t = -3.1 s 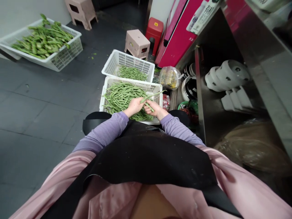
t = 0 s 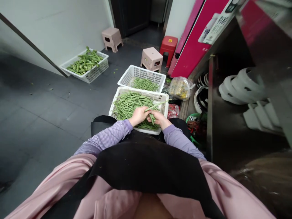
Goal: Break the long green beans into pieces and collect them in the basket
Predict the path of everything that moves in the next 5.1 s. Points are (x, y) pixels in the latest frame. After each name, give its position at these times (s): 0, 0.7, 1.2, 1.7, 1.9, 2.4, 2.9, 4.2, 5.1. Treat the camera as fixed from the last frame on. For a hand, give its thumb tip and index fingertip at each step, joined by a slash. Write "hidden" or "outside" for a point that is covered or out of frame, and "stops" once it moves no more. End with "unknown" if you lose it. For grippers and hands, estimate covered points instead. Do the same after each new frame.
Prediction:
long green beans: (151, 109) (138, 99) (131, 96) (152, 118) (145, 103) (150, 104) (145, 104) (142, 110) (150, 105)
handful of green bean pieces: (153, 119) (151, 119) (154, 118) (158, 118) (156, 119) (156, 119) (154, 122) (149, 119) (153, 112)
left hand: (149, 112)/(150, 114) (139, 89)/(143, 97) (135, 97)/(136, 100) (149, 114)/(149, 116) (147, 108)/(146, 111) (150, 111)/(146, 113) (148, 111)/(147, 113) (143, 107)/(146, 108) (145, 106)/(144, 112)
right hand: (147, 108)/(149, 110) (143, 111)/(148, 114) (145, 111)/(149, 114) (155, 108)/(157, 110) (149, 110)/(152, 112) (154, 104)/(155, 111) (146, 109)/(148, 115) (144, 111)/(145, 111) (149, 108)/(152, 106)

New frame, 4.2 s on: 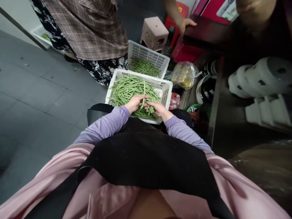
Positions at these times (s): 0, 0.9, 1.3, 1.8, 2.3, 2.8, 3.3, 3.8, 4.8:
long green beans: (144, 99) (153, 94) (146, 91) (155, 97) hidden hidden hidden hidden hidden
handful of green bean pieces: (151, 109) (157, 102) (157, 108) (158, 105) (166, 101) (163, 101) (158, 99) (156, 100) (160, 106)
left hand: (145, 96)/(148, 97) (148, 95)/(147, 102) (144, 76)/(143, 81) (156, 94)/(155, 98) (142, 105)/(144, 104) (143, 114)/(142, 115) (150, 95)/(146, 98) (152, 98)/(149, 101) (149, 77)/(143, 83)
right hand: (146, 101)/(147, 100) (153, 98)/(156, 95) (152, 102)/(151, 103) (154, 93)/(156, 97) (161, 92)/(163, 94) (157, 100)/(160, 98) (153, 100)/(154, 99) (155, 102)/(152, 99) (155, 96)/(156, 98)

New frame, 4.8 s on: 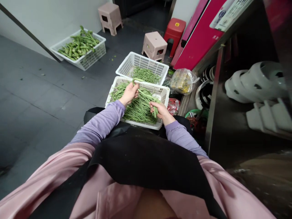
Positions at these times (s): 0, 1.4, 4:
left hand: (143, 83)/(138, 88) (143, 95)/(141, 98) (141, 111)/(141, 111)
right hand: (150, 101)/(152, 103) (146, 109)/(149, 110) (152, 126)/(151, 123)

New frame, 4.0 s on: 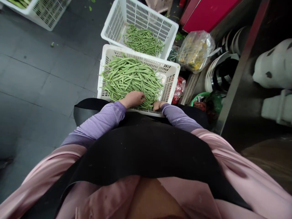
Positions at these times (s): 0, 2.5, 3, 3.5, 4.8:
bunch of long green beans: hidden (144, 98) (144, 97) (141, 94) (139, 81)
short green bean: hidden hidden hidden (187, 83) (156, 97)
left hand: (144, 100)/(143, 99) (147, 101)/(145, 104) (148, 107)/(143, 107) (151, 90)/(143, 95) (147, 90)/(143, 94)

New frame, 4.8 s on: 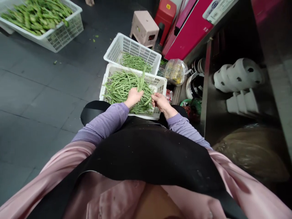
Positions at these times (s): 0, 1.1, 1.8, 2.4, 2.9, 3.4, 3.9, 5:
bunch of long green beans: (140, 87) (143, 102) (141, 99) (145, 93) (145, 96) (138, 99) (141, 95) (138, 96)
short green bean: (153, 97) (155, 100) (167, 88) hidden hidden hidden hidden hidden
left hand: (145, 94)/(143, 97) (150, 99)/(148, 103) (151, 98)/(150, 102) (147, 97)/(144, 100) (148, 100)/(146, 100) (145, 85)/(143, 92) (152, 93)/(147, 97) (143, 85)/(144, 91)
right hand: (147, 94)/(153, 97) (156, 92)/(158, 97) (162, 84)/(162, 89) (160, 93)/(160, 94) (149, 103)/(150, 107) (152, 104)/(156, 109) (152, 94)/(153, 101) (146, 97)/(150, 100)

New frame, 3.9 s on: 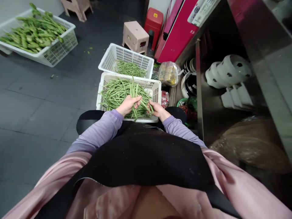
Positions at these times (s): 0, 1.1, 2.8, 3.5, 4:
left hand: (145, 97)/(141, 101) (137, 90)/(138, 96) (145, 97)/(140, 99) (140, 90)/(136, 96) (147, 100)/(143, 103)
right hand: (147, 98)/(149, 104) (141, 101)/(145, 104) (156, 95)/(155, 100) (141, 103)/(146, 109) unknown

